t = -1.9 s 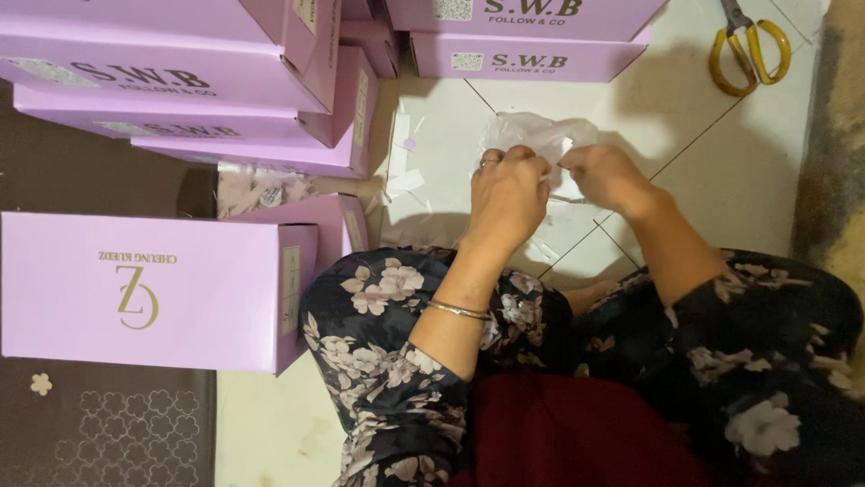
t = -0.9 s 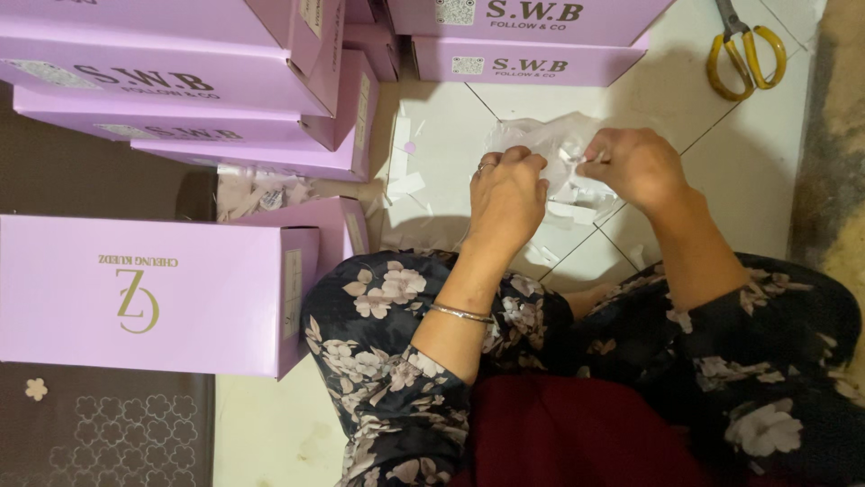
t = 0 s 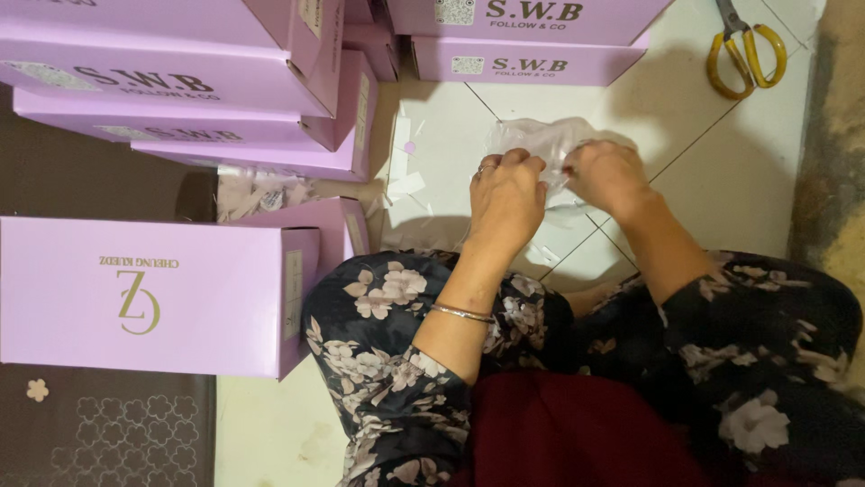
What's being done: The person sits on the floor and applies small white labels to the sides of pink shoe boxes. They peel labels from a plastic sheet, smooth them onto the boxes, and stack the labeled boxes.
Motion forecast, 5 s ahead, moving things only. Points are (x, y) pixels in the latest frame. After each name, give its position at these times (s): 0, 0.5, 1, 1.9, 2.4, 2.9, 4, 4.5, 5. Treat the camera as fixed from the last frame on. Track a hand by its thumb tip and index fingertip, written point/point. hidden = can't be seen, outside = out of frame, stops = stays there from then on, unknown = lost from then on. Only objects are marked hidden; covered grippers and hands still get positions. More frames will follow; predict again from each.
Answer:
white label strip with backing: hidden (611, 152) (569, 140) (569, 143) (572, 142) (568, 145) (566, 151) (576, 161) (581, 163)
left hand: (542, 188)/(541, 168) (563, 152)/(551, 127) (548, 146)/(542, 125) (559, 151)/(552, 145) (564, 150)/(554, 149) (562, 152)/(556, 147) (544, 144)/(555, 142) (569, 168)/(571, 172) (571, 170)/(574, 172)
right hand: (563, 178)/(565, 169) (634, 155)/(634, 149) (622, 133)/(613, 121) (587, 146)/(592, 141) (582, 147)/(591, 146) (581, 150)/(588, 144) (589, 151)/(583, 141) (589, 163)/(580, 153) (593, 165)/(585, 157)

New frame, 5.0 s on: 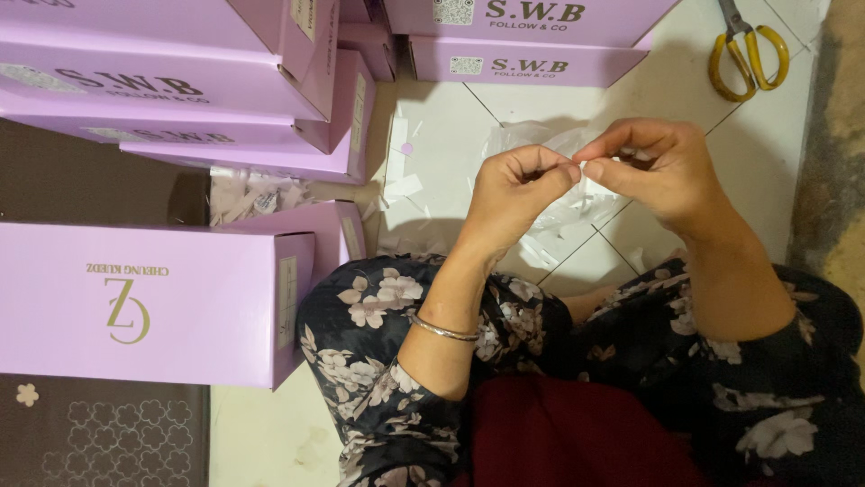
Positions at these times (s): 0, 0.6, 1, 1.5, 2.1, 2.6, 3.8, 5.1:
white label strip with backing: (581, 166) (582, 172) (584, 145) (588, 124) (583, 138) (591, 163) (583, 167) (586, 145)
left hand: (571, 173)/(574, 176) (571, 173)/(578, 175) (564, 157)/(561, 157) (581, 167)/(575, 157) (585, 177)/(577, 165) (582, 182)/(574, 172) (572, 167)/(572, 166) (579, 167)/(574, 161)
right hand: (593, 168)/(585, 160) (590, 169)/(585, 160) (593, 162)/(606, 155) (594, 166)/(607, 166) (592, 172)/(603, 167) (599, 177)/(597, 179) (595, 174)/(600, 173) (604, 168)/(611, 167)

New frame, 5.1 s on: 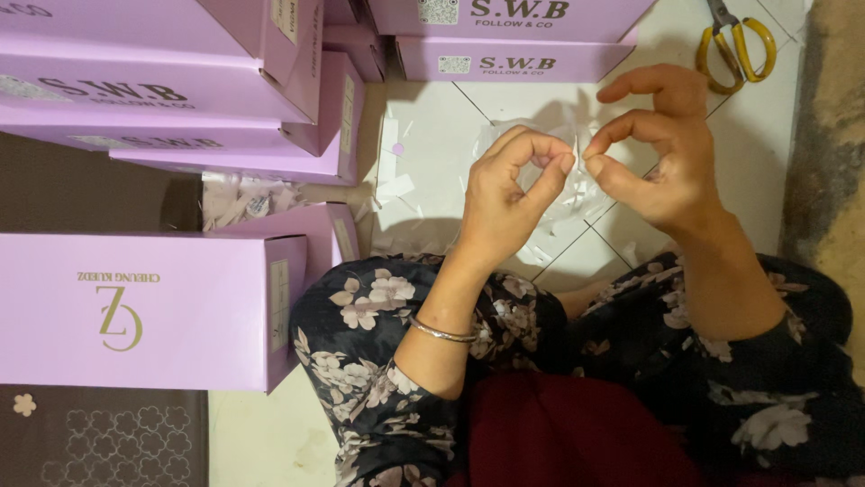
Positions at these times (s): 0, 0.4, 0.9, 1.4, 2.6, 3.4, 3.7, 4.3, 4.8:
left hand: (568, 163)/(564, 157) (573, 170)/(566, 163) (572, 174)/(566, 164) (569, 170)/(564, 162) (572, 181)/(568, 171) (577, 169)/(569, 158) (568, 161)/(563, 155) (577, 179)/(569, 170) (573, 167)/(567, 160)

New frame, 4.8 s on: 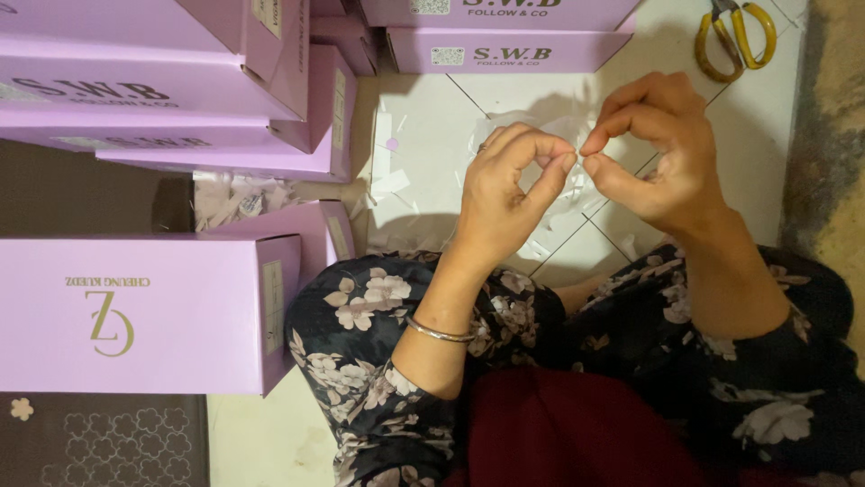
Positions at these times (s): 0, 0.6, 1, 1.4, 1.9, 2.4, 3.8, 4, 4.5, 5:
white label strip with backing: (580, 138) (571, 137) (563, 136) (563, 117) (573, 128) (565, 129) (592, 145) (605, 126) (618, 130) (606, 134)
right hand: (590, 164)/(596, 149) (586, 168)/(598, 159) (584, 159)/(595, 155) (605, 161)/(605, 149) (586, 161)/(594, 153) (586, 164)/(598, 161) (611, 127)/(590, 88) (640, 112)/(641, 69) (630, 123)/(632, 78) (629, 108)/(629, 79)

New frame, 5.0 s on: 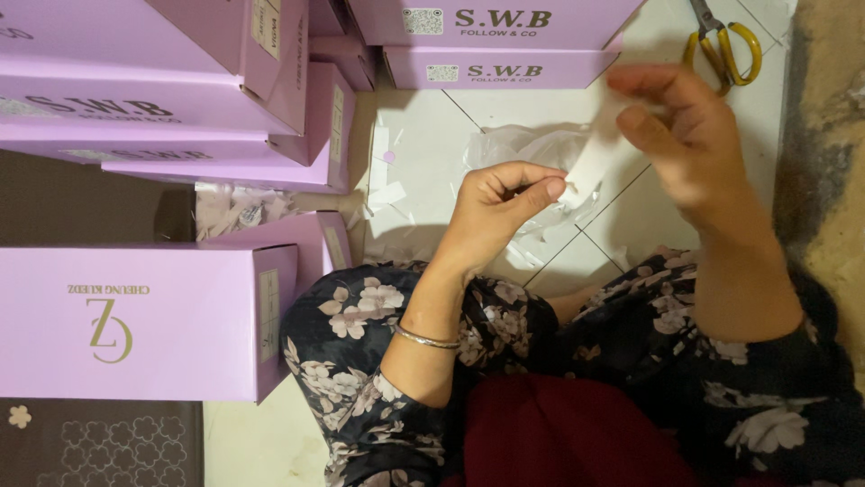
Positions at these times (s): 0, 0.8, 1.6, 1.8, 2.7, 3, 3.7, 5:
white label strip with backing: (596, 149) (574, 140) (574, 112) (577, 111) (557, 117) (551, 120) (539, 132) (506, 123)
left hand: (555, 187)/(563, 177) (539, 166)/(543, 162) (543, 164)/(547, 153) (545, 168)/(553, 158) (543, 168)/(545, 165) (542, 167)/(544, 166) (549, 173)/(542, 170) (528, 156)/(541, 156)
right hand: (616, 124)/(615, 97) (579, 157)/(585, 150) (584, 151)/(615, 112) (588, 148)/(621, 109) (585, 156)/(619, 117) (582, 155)/(620, 115) (568, 163)/(609, 125) (600, 140)/(640, 98)

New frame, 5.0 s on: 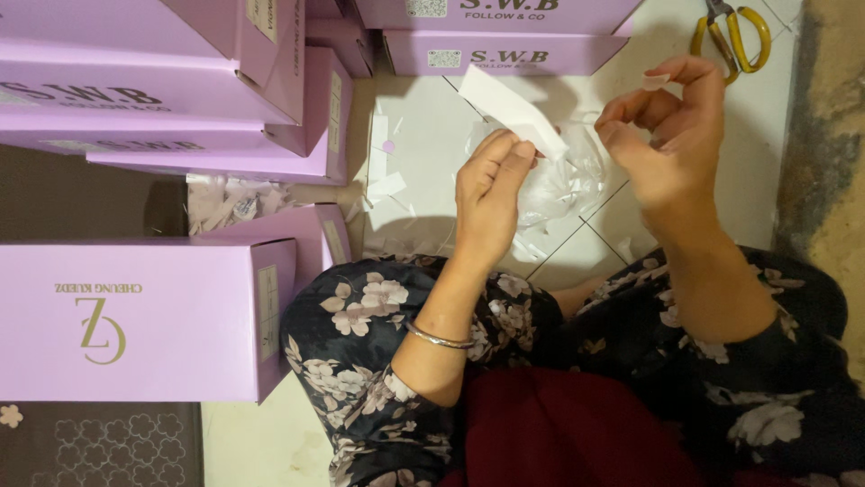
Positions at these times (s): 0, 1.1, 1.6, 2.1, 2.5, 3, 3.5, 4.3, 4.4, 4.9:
white label strip with backing: (511, 111) (571, 115) (582, 143) (582, 141) (560, 122) (551, 148) (556, 136) (552, 123) (555, 122) (556, 115)
left hand: (534, 146)/(547, 146) (544, 151)/(542, 142) (535, 148)/(529, 152) (531, 148)/(526, 150) (525, 144)/(524, 131) (511, 143)/(512, 125) (546, 152)/(540, 135) (506, 135)/(499, 114) (505, 135)/(497, 113) (494, 131)/(482, 110)
right hand: (607, 129)/(651, 85) (574, 141)/(616, 98) (576, 148)/(624, 97) (578, 142)/(626, 86) (564, 155)/(598, 91) (571, 153)/(604, 93) (565, 157)/(601, 107) (626, 108)/(661, 66) (641, 98)/(673, 60) (697, 67)/(710, 40)

